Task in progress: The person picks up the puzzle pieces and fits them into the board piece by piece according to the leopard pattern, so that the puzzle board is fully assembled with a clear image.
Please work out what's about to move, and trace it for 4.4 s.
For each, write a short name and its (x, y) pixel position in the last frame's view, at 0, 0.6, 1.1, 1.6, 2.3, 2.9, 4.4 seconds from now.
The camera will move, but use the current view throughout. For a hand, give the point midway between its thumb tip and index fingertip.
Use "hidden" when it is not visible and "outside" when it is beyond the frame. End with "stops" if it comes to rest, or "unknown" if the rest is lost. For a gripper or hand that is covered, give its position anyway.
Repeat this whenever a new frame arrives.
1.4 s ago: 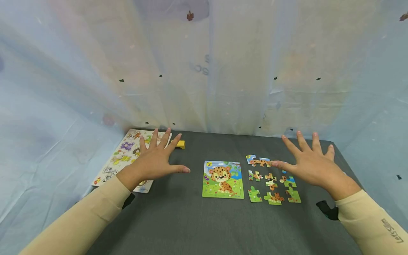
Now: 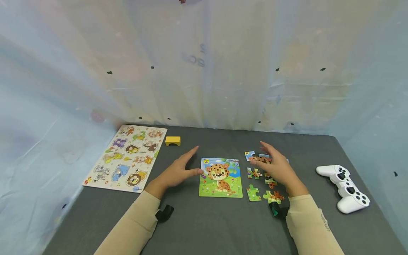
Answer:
blue corner puzzle piece with sun: (250, 156) (250, 156) (251, 157) (230, 161) (209, 164) stops
left hand: (198, 160) (202, 178) unknown
right hand: (254, 151) (251, 160) (253, 160) (232, 165) (216, 182) (204, 180) (269, 139)

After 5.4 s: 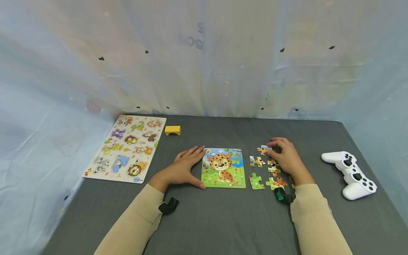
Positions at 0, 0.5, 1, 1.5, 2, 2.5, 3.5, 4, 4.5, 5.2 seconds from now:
puzzle piece with sky and leopard forehead: (265, 149) (266, 150) (264, 148) (247, 145) (226, 154) (223, 154) stops
right hand: (265, 149) (266, 149) (264, 145) (248, 144) (228, 153) (226, 153) (214, 169) (225, 153) (272, 127) (300, 130)

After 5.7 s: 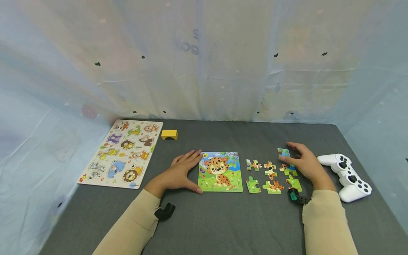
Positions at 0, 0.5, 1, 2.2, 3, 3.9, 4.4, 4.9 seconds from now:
blue-green corner puzzle piece: (284, 153) (285, 152) (288, 151) (242, 149) (235, 156) stops
right hand: (282, 149) (282, 153) (283, 150) (243, 146) (232, 157) (225, 172) (224, 171) (215, 170)

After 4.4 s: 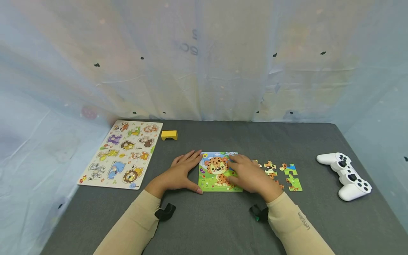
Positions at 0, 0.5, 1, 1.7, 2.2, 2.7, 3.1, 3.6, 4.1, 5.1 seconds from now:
puzzle piece with flower and leopard cheek: (256, 163) (256, 163) (256, 163) (256, 163) (256, 163) (256, 163) (256, 163) (252, 164) (232, 171) (211, 169)
right hand: (224, 171) (215, 170) (214, 171) (219, 159) (254, 150) (267, 151) (254, 167) (254, 164) (234, 172) (210, 171)

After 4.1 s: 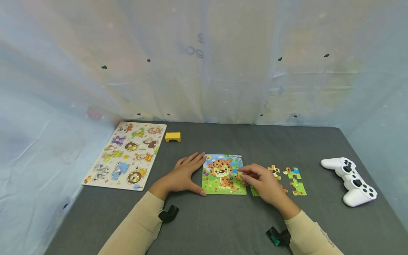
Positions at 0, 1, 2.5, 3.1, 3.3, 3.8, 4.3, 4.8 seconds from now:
puzzle piece with flower and leopard cheek: (236, 174) (215, 171) (208, 173) stops
right hand: (237, 175) (213, 174) (207, 187) (209, 184) (214, 177) (246, 169) (269, 163) (253, 187)

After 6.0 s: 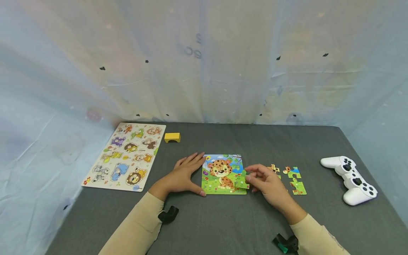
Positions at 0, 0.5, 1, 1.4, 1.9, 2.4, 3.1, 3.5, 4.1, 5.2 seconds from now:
green grass corner puzzle piece: (242, 181) (221, 181) (212, 184) (209, 185) stops
right hand: (243, 175) (219, 177) (208, 179) (208, 181) (208, 184) (207, 184) (208, 184) (222, 181) (265, 157) (286, 169)

